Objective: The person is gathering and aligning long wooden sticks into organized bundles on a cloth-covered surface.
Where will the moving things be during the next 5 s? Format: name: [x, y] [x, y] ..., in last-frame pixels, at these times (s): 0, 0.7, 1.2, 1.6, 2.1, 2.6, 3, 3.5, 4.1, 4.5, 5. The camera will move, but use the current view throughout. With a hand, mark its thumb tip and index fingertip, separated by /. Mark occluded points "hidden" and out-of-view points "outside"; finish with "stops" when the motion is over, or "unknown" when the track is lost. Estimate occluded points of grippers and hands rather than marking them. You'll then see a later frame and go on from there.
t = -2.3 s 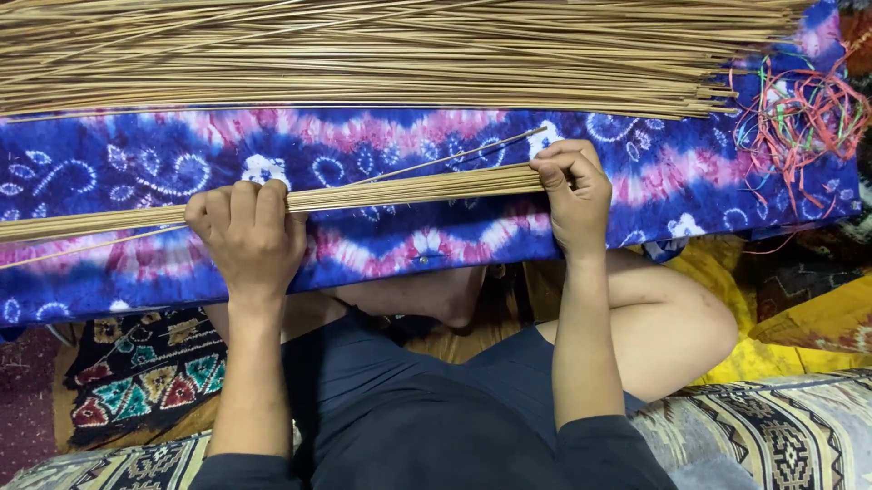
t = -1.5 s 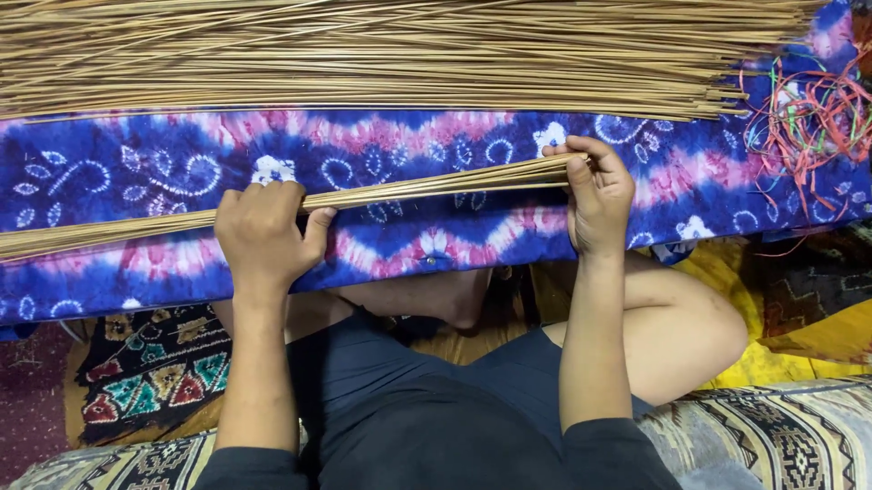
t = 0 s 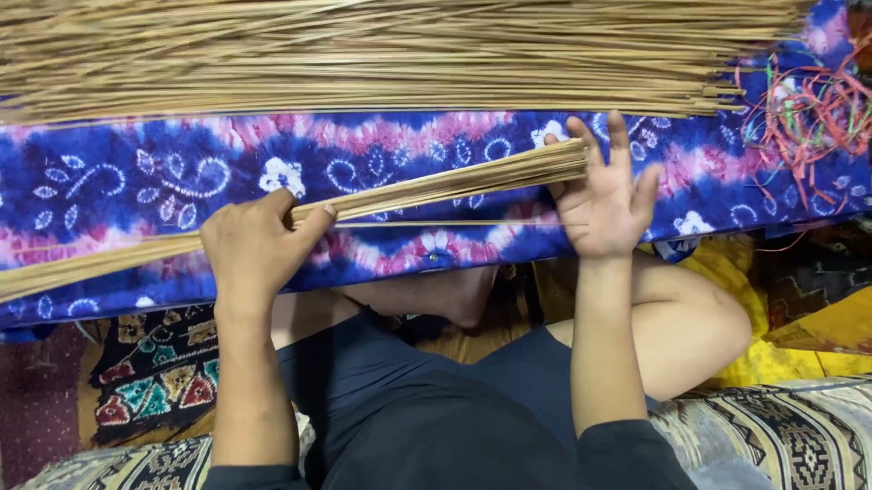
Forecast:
bundle of long thin wooden sticks: [293, 218] [291, 243] [290, 243] [282, 238] [287, 234] [281, 239] [268, 236] [267, 235] [273, 236] stops
left hand: [328, 215]/[289, 228] [360, 232]/[333, 235] [346, 219]/[333, 231] [323, 200]/[312, 229] [284, 214]/[273, 237] [284, 217]/[276, 237] [293, 212]/[273, 236] [294, 212]/[273, 234] [302, 212]/[279, 235] [291, 211]/[277, 237] [291, 200]/[278, 229]
right hand: [657, 168]/[612, 114] [649, 152]/[638, 148] [641, 152]/[631, 150] [625, 157]/[606, 164] [591, 157]/[509, 162] [597, 164]/[523, 162] [510, 199]/[501, 179] [515, 200]/[511, 179] [523, 198]/[520, 188] [534, 191]/[529, 175] [482, 223]/[496, 184]

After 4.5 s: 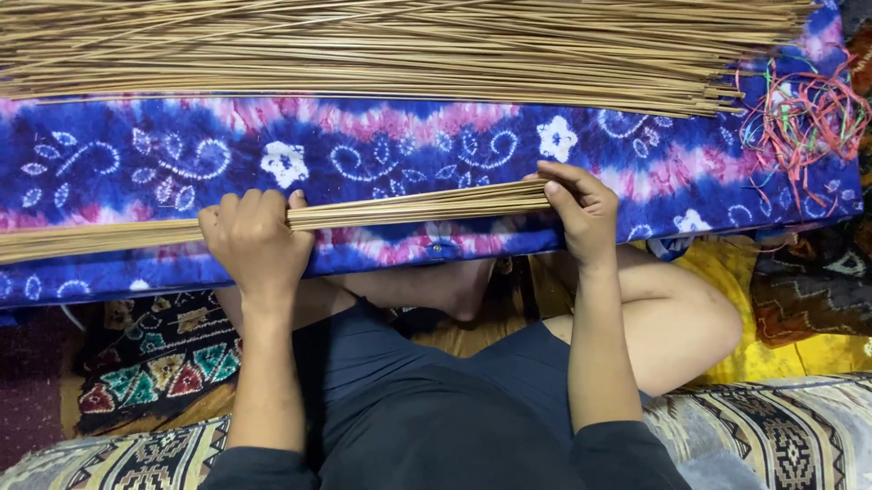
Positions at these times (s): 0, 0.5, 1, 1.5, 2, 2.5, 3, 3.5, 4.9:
bundle of long thin wooden sticks: [281, 219] [283, 214] [295, 219] [289, 214] [288, 210] [290, 211] [297, 208] [307, 210] [332, 210]
left hand: [296, 194]/[282, 220] [300, 182]/[286, 212] [381, 212]/[338, 211] [381, 211]/[345, 202] [378, 215]/[350, 193] [379, 219]/[352, 191] [369, 216]/[344, 193] [366, 217]/[342, 194] [445, 216]/[426, 188]
right hand: [545, 184]/[541, 169] [493, 214]/[508, 175] [531, 208]/[551, 180] [528, 205]/[542, 180] [526, 215]/[539, 177] [529, 206]/[533, 177] [529, 212]/[536, 180] [641, 146]/[587, 133] [670, 167]/[615, 126]

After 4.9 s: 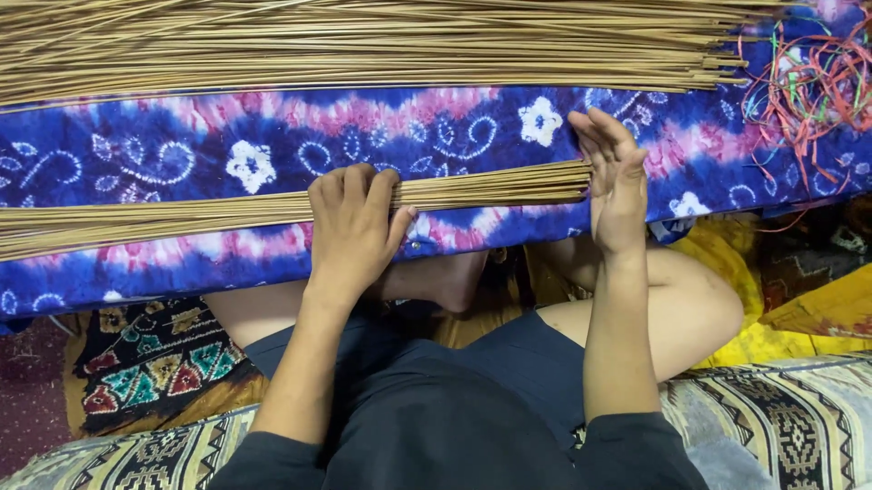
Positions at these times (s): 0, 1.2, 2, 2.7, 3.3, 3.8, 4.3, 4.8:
right hand: [648, 150]/[592, 106] [560, 172]/[542, 145] [589, 181]/[571, 136] [567, 171]/[544, 144] [520, 186]/[520, 162] [538, 183]/[526, 159] [580, 176]/[594, 118] [534, 188]/[529, 157]

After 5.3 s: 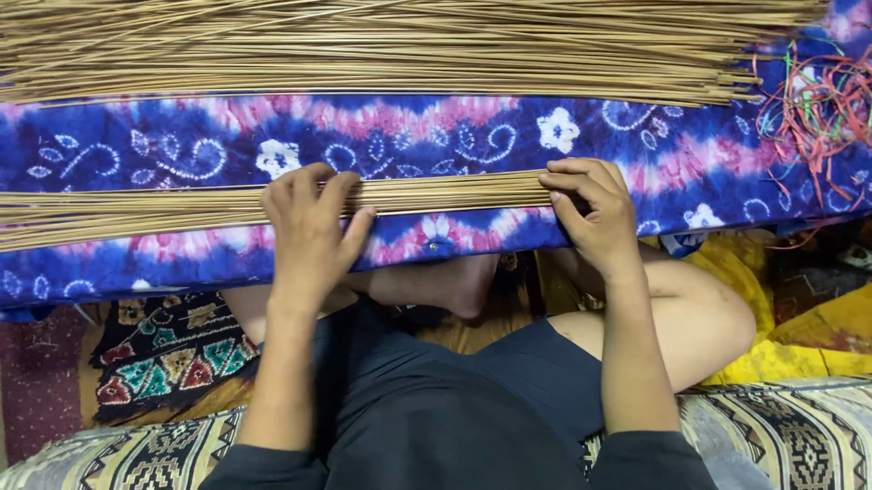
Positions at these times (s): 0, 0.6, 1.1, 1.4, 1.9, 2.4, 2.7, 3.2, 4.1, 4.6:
single long thin wooden stick: hidden hidden hidden hidden hidden [381, 108] [364, 107] [389, 197] [417, 238] [307, 247]
left hand: [371, 212]/[355, 179] [348, 208]/[330, 186] [354, 211]/[332, 181] [355, 210]/[332, 181] [384, 139]/[372, 101] [373, 114]/[362, 105] [375, 107]/[365, 102] [393, 187]/[384, 199] [400, 237]/[396, 235] [371, 232]/[371, 234]
right hand: [550, 192]/[540, 180] [553, 191]/[541, 180] [533, 200]/[539, 174] [552, 190]/[552, 161] [562, 137]/[553, 112] [520, 134]/[518, 102] [512, 144]/[517, 100] [419, 189]/[430, 189] [418, 237]/[418, 236] [453, 226]/[454, 223]

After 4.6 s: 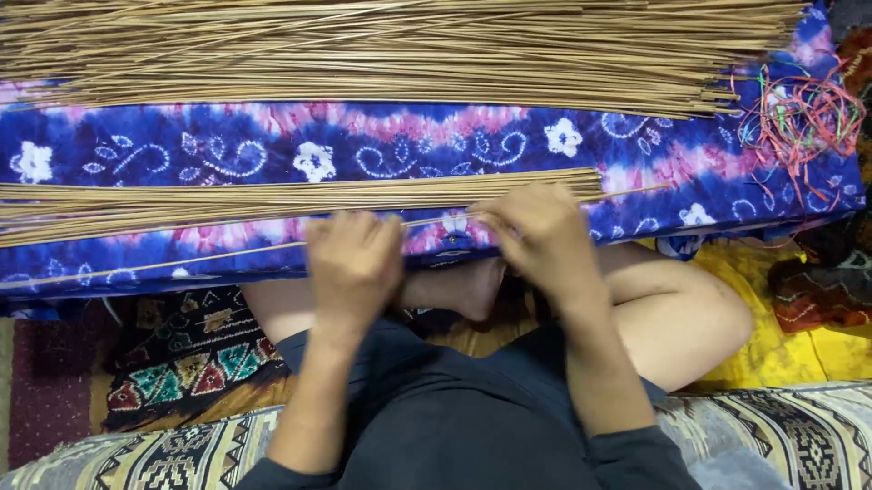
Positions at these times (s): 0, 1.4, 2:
single long thin wooden stick: [338, 238] [514, 204] [540, 199]
left hand: [396, 226]/[397, 227] [406, 215]/[394, 231] [335, 205]/[330, 205]
right hand: [475, 219]/[476, 216] [475, 213]/[468, 207] [498, 204]/[496, 199]

